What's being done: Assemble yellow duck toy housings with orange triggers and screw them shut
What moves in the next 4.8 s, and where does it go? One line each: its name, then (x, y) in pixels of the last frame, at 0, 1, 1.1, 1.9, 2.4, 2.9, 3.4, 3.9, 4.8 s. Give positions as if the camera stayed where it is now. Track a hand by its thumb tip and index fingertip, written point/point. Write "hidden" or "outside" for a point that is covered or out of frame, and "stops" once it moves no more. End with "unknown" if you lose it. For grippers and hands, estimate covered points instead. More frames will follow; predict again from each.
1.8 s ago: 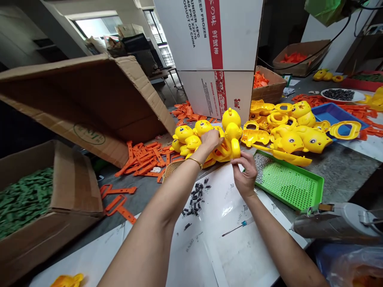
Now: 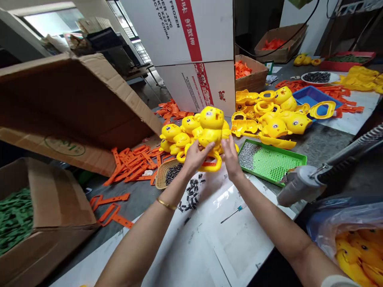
assembled yellow duck toy: (211, 137) (215, 126) (216, 130) stops
plain yellow duck shell half: (272, 142) (276, 142) (283, 144) (202, 254) (212, 271) (202, 282) (206, 277) (214, 262) (215, 269)
small green plastic pin: hidden hidden hidden (143, 247) (143, 247) (143, 251) outside (173, 250) (175, 246)
small green plastic pin: hidden hidden hidden (150, 245) (150, 245) (146, 251) outside (201, 224) (203, 222)
left hand: (215, 141)/(210, 141) (212, 133)/(206, 127) (207, 134)/(205, 132) (197, 250)/(196, 228) (179, 259)/(179, 250) (151, 250)/(150, 250) (168, 280)/(173, 270) (188, 243)/(180, 245) (181, 243)/(188, 244)
right hand: (221, 141)/(222, 133) (279, 147)/(278, 140) (282, 140)/(282, 139) unknown

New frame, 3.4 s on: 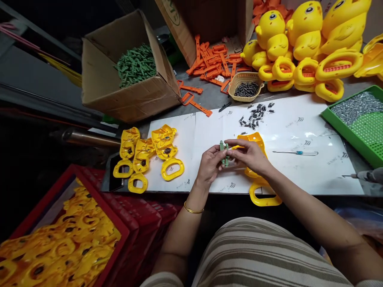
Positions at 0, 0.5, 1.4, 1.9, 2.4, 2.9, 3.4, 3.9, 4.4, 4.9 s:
plain yellow duck shell half: (256, 163) (257, 163) (256, 167) (255, 167) (253, 168) (253, 168) (250, 170) (252, 172) (252, 174) (254, 176)
small green plastic pin: (222, 151) (231, 138) (235, 135) (238, 136) (249, 147) (247, 151) (244, 141) (241, 144) (241, 150) (243, 151)
small green plastic pin: (227, 155) (266, 132) (260, 135) (258, 138) (255, 156) (253, 149) (257, 145) (256, 147) (252, 148) (255, 148)
left hand: (227, 149)/(224, 149) (241, 141)/(232, 140) (239, 137)/(240, 143) (242, 136)/(237, 131) (244, 140)/(245, 142) (249, 157)/(249, 150) (245, 142)/(245, 140) (240, 145)/(241, 143) (239, 150)/(243, 148) (243, 154)/(246, 151)
right hand: (226, 153)/(224, 144) (268, 127)/(270, 122) (258, 137)/(254, 131) (257, 140)/(251, 133) (255, 155)/(245, 151) (250, 153)/(246, 146) (258, 155)/(256, 141) (259, 156)/(254, 143) (256, 156)/(250, 145) (253, 151)/(253, 150)

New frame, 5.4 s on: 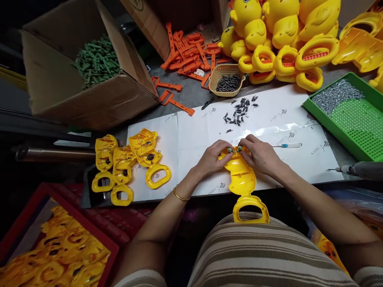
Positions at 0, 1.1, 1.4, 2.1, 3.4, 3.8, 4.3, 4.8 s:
plain yellow duck shell half: (242, 177) (237, 183) (237, 183) (241, 179) (244, 176) (245, 174) (248, 172) (245, 176)
orange trigger lever: (179, 104) (168, 107) (220, 129) (240, 167) (250, 182) (249, 179) (252, 176) (250, 181)
small green plastic pin: (240, 148) (234, 153) (234, 153) (236, 151) (237, 148) (238, 149) (242, 147) (239, 150)
left hand: (231, 153)/(234, 151) (179, 109)/(180, 113) (209, 150)/(213, 145) (230, 157)/(230, 150) (229, 155)/(231, 150) (237, 156)/(231, 153) (239, 156)/(233, 151) (240, 156)/(234, 148)
right hand: (243, 151)/(240, 149) (251, 158)/(249, 140) (249, 159)/(237, 146) (252, 178)/(242, 163) (242, 170)/(237, 157) (244, 178)/(242, 162) (254, 179)/(254, 184) (252, 174)/(250, 169)

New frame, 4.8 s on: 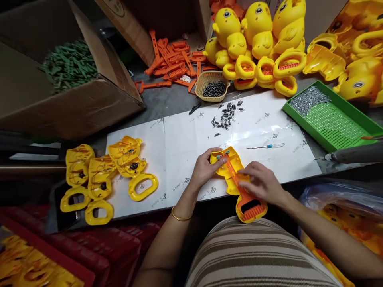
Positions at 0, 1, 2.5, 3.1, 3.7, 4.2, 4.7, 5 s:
plain yellow duck shell half: (235, 178) (238, 179) (239, 176) (239, 176) (231, 171) (162, 199) (118, 221) (193, 189)
yellow duck shell half with wires and speaker: (133, 165) (133, 165) (133, 165) (133, 165) (133, 165) (133, 165) (145, 171) (226, 165)
orange trigger lever: (238, 183) (243, 185) (244, 177) (243, 178) (236, 174) (166, 205) (125, 222) (195, 195)
small green plastic pin: (219, 158) (221, 161) (221, 165) (226, 168) (203, 159) (118, 189) (65, 221) (173, 163)
small green plastic pin: (227, 153) (228, 154) (227, 156) (231, 159) (209, 148) (132, 172) (76, 206) (184, 158)
left hand: (228, 158)/(223, 151) (227, 161)/(224, 154) (225, 165)/(223, 155) (228, 169)/(226, 156) (210, 160)/(206, 148) (135, 234)/(173, 189) (98, 244)/(132, 213) (172, 195)/(202, 189)
right hand: (241, 175)/(239, 170) (237, 171)/(238, 167) (229, 167)/(228, 163) (230, 165)/(226, 167) (247, 181)/(242, 167) (178, 199)/(182, 192) (165, 182)/(165, 179) (231, 190)/(229, 190)

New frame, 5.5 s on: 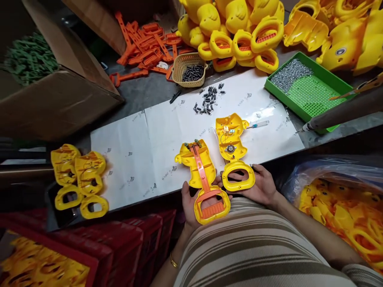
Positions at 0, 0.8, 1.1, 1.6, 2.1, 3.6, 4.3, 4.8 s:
plain yellow duck shell half: (200, 174) (192, 145) (200, 143) (195, 141) (194, 140) (198, 144) stops
yellow duck shell half with wires and speaker: (232, 148) (238, 125) (206, 128) (197, 131) (200, 127) (196, 136) stops
orange trigger lever: (203, 177) (198, 148) (226, 162) (227, 157) (227, 156) (223, 160) (220, 162) (218, 164)
small green plastic pin: (187, 146) (171, 121) hidden hidden hidden hidden hidden hidden
small green plastic pin: (197, 143) (182, 115) hidden hidden hidden hidden hidden hidden
left hand: (188, 181)/(214, 173) (190, 157)/(215, 153) (200, 149)/(221, 139) (199, 149)/(216, 137) (196, 150)/(217, 136) (212, 152)/(223, 141) (217, 155)/(221, 139) (217, 157)/(218, 141)
right hand: (250, 164)/(228, 170) (242, 175)/(240, 151) (222, 170)/(230, 142) (216, 164)/(223, 138) (216, 161)/(225, 136) (211, 167)/(220, 142) (208, 175)/(220, 141) (210, 175)/(217, 141)

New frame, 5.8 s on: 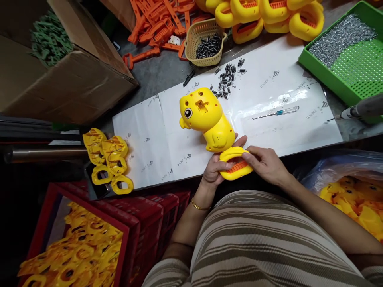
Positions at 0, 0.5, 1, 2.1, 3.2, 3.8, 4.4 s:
plain yellow duck shell half: (218, 139) (228, 156) (247, 180) (245, 171) (246, 174) (244, 175) (243, 177)
yellow duck shell half with wires and speaker: (218, 131) (226, 148) (247, 172) (245, 164) (246, 167) (244, 168) (243, 170)
orange trigger lever: (238, 166) (242, 183) (258, 205) (254, 196) (254, 200) (252, 201) (251, 201)
small screwdriver with clear blue handle: (276, 113) (276, 113) (276, 113) (275, 113) (259, 138) (245, 142) (240, 142)
left hand: (234, 165)/(236, 137) (228, 156)/(233, 147) (250, 185)/(249, 168) (236, 149)/(236, 136) (240, 147)/(238, 137) (236, 148)/(237, 140) (237, 146)/(235, 144)
right hand: (242, 153)/(243, 157) (245, 173)/(253, 181) (246, 171)/(240, 153) (263, 122)/(262, 112) (271, 138)/(269, 144) (258, 140)/(254, 144) (255, 142)/(250, 148)

